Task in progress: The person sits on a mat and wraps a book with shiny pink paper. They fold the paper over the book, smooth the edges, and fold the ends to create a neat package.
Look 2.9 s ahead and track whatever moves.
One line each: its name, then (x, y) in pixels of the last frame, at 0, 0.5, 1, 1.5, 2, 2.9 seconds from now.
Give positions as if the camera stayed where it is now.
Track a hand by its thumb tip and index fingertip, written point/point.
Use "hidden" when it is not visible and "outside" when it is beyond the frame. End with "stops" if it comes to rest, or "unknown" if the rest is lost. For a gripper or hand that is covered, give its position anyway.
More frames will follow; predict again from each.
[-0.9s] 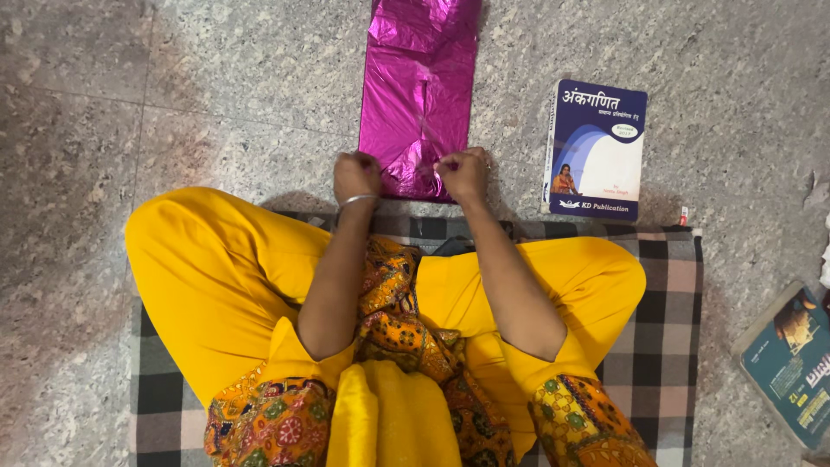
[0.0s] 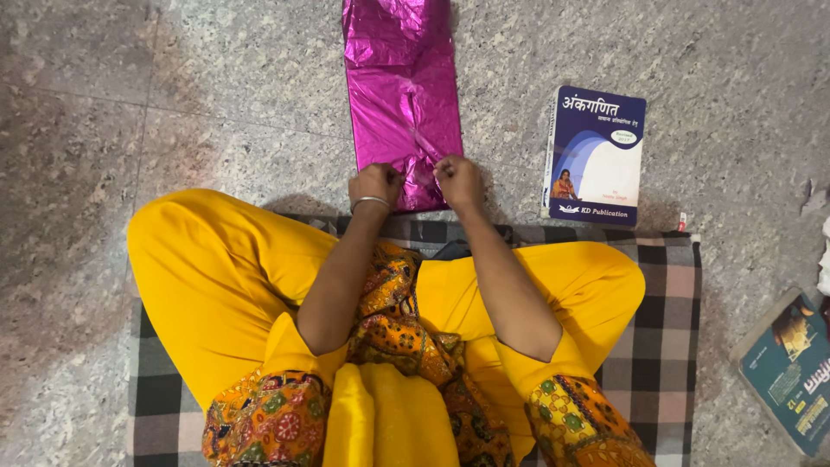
left hand: (403, 179)/(396, 176) (377, 169)/(373, 165) (382, 150)/(375, 137) (405, 155)/(394, 149) (408, 154)/(402, 151) (415, 178)/(406, 164)
right hand: (436, 172)/(437, 168) (424, 187)/(424, 176) (427, 179)/(429, 177) (431, 184)/(429, 180) (433, 202)/(436, 205) (432, 186)/(424, 183)

